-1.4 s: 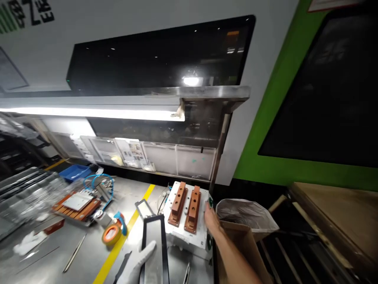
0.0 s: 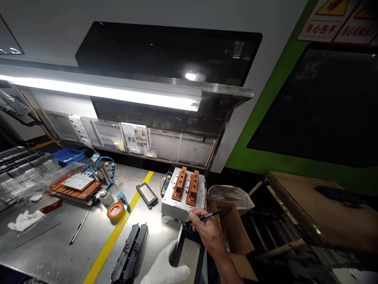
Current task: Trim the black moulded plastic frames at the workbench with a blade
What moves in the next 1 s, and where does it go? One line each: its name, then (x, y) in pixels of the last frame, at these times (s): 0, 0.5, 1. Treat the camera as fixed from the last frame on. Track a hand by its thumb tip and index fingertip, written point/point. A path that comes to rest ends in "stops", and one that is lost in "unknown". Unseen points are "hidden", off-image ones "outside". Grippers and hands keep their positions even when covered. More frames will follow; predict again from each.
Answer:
black plastic frame with pale panel: (189, 256) (167, 234) (167, 234)
black pen-shaped tool: (204, 217) (219, 280) hidden
left hand: (185, 269)/(189, 247) (163, 221)/(161, 218) (163, 219)/(161, 217)
right hand: (192, 212)/(192, 223) (206, 263)/(201, 266) unknown

